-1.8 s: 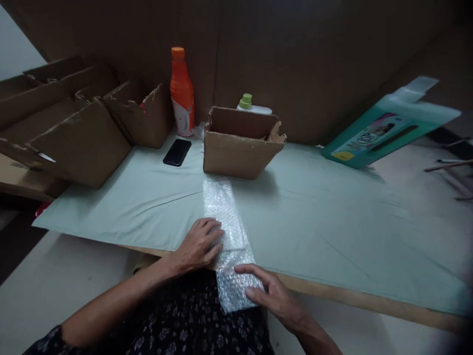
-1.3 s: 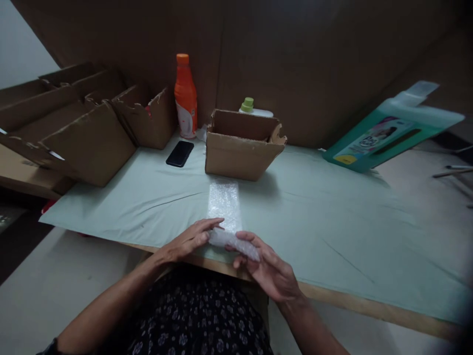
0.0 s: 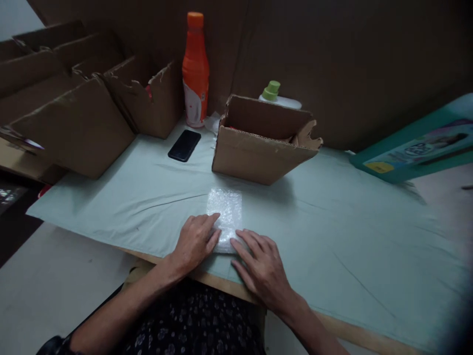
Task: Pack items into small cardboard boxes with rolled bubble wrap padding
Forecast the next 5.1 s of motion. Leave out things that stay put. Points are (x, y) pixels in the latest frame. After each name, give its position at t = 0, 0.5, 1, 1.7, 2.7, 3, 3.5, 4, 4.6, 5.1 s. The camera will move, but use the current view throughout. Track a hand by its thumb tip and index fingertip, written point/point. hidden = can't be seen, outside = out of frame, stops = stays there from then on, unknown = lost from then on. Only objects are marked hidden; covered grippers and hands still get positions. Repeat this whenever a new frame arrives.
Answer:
bubble wrap strip: (225, 223) (223, 222) (222, 229) (236, 247) (393, 107) (284, 123) (259, 148) (257, 144) (270, 144) (228, 172)
small cardboard box with red packets: (261, 144) (261, 144) (261, 144) (261, 144) (267, 146) (269, 149) (263, 142) (265, 142) (258, 150) (215, 173)
left hand: (217, 230)/(221, 216) (201, 235)/(194, 211) (204, 237)/(192, 214) (232, 263)/(235, 233) (236, 151)/(246, 154) (234, 154)/(246, 153) (236, 147)/(245, 148) (237, 142)/(249, 130) (238, 161)/(224, 134) (189, 199)/(178, 173)
right hand: (238, 255)/(229, 241) (237, 222)/(232, 215) (234, 229)/(237, 223) (247, 241)/(248, 233) (399, 111)/(395, 102) (293, 119)/(288, 120) (275, 145)/(270, 144) (268, 145)/(260, 143) (280, 168)/(284, 169) (251, 200)/(250, 192)

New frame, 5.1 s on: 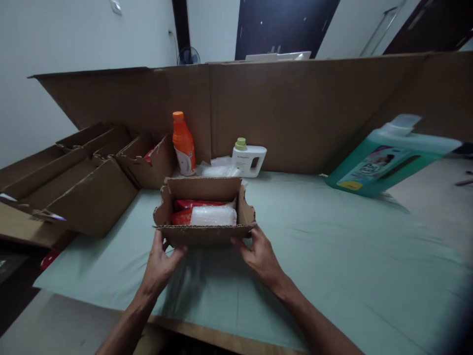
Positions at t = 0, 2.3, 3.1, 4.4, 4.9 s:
small cardboard box with red packets: (205, 217) hidden hidden (393, 208) (393, 208)
cardboard box with tissue packs: (89, 195) (89, 195) (91, 192) (226, 226) (226, 233)
bubble wrap strip: hidden (215, 172) (215, 172) (215, 172) (231, 163)
left hand: (184, 246)/(173, 222) (207, 270)/(211, 251) (78, 203)/(69, 199) (194, 246)/(188, 232) (189, 248)/(188, 246)
right hand: (236, 239)/(235, 231) (250, 258)/(245, 243) (204, 268)/(194, 260) (267, 212)/(262, 212) (243, 159)/(238, 161)

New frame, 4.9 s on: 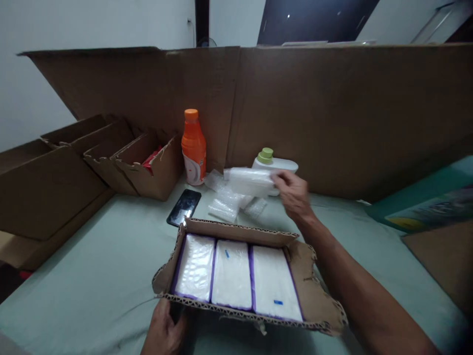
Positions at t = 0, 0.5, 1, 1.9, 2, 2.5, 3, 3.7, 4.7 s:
cardboard box with tissue packs: (240, 281) (228, 275) (254, 229) stops
bubble wrap strip: (251, 180) (343, 288) (343, 288) outside outside (238, 350) (242, 352) (255, 342) outside
bubble wrap strip: (251, 183) (343, 291) (343, 291) outside outside (260, 351) outside (232, 348) outside
left hand: (189, 298)/(187, 285) (187, 303)/(180, 284) (219, 252)/(207, 224) outside/(213, 325) outside/(201, 328) (167, 300)/(188, 272) outside/(194, 308) outside/(229, 328) (250, 335)/(247, 331)
right hand: (270, 178)/(261, 178) (327, 335)/(317, 304) (320, 271)/(318, 246) (286, 314)/(292, 305) (288, 321)/(293, 323) outside/(344, 327) (275, 342)/(266, 317) (301, 335)/(296, 305) unknown

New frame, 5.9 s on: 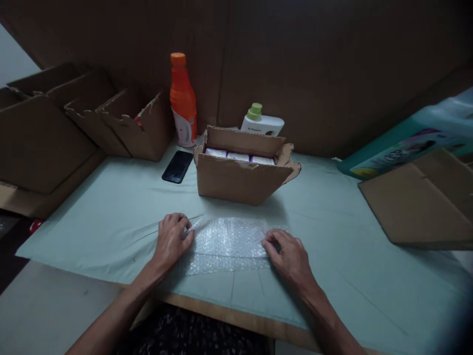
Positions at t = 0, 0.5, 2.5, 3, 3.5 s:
cardboard box with tissue packs: (241, 170) (241, 170) (241, 170) (241, 170) (202, 178)
bubble wrap strip: (228, 238) (227, 235) (256, 158) (242, 156) (203, 172)
left hand: (188, 231)/(189, 230) (185, 236)/(178, 209) (255, 148)/(226, 165) (199, 174)/(185, 147) (178, 198)/(162, 172)
right hand: (265, 238)/(266, 244) (256, 242)/(258, 242) (266, 143)/(282, 161) (287, 184)/(287, 171) (241, 203)/(241, 185)

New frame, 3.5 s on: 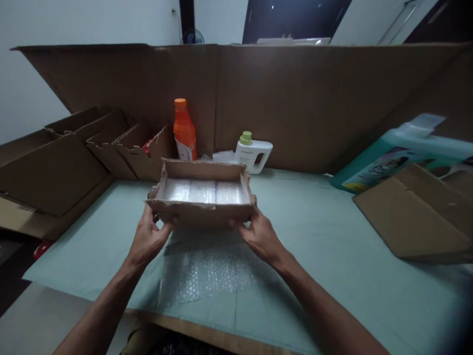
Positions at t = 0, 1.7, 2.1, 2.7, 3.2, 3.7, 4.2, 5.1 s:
cardboard box with tissue packs: (202, 197) (421, 263) stops
bubble wrap strip: (208, 273) (208, 273) (236, 265) (229, 253) (250, 231) (249, 212) (235, 168) (235, 168)
small cardboard box with red snack bags: (146, 153) (146, 153) (146, 153) (150, 150) (121, 200) (145, 218) (158, 229) (233, 213)
left hand: (181, 215)/(168, 192) (217, 271)/(222, 249) (199, 270)/(205, 250) (142, 155)/(146, 145) (136, 218)/(147, 219) (88, 191)/(52, 157) (115, 240)/(114, 222) (205, 237)/(198, 225)

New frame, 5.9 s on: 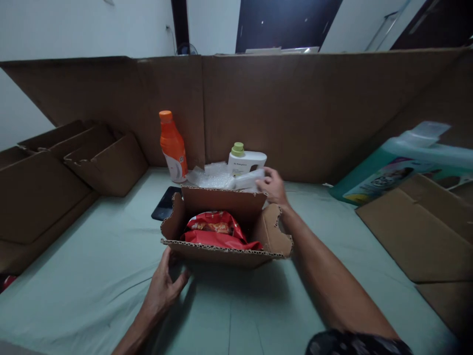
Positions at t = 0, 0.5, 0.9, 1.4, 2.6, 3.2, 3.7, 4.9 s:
small cardboard box with red snack bags: (222, 231) (216, 227) (226, 212) stops
bubble wrap strip: (248, 179) (304, 279) (298, 279) (262, 340) outside outside (203, 310) (209, 316)
left hand: (189, 266)/(180, 244) (188, 261)/(182, 246) (198, 237)/(192, 218) outside/(245, 324) (195, 277)/(188, 242) (193, 305)/(215, 284) (180, 349)/(189, 308) outside/(196, 342)
right hand: (254, 177)/(259, 170) (287, 291)/(288, 255) (285, 263)/(286, 241) outside/(224, 349) outside outside (214, 348)/(210, 317) outside/(206, 349)

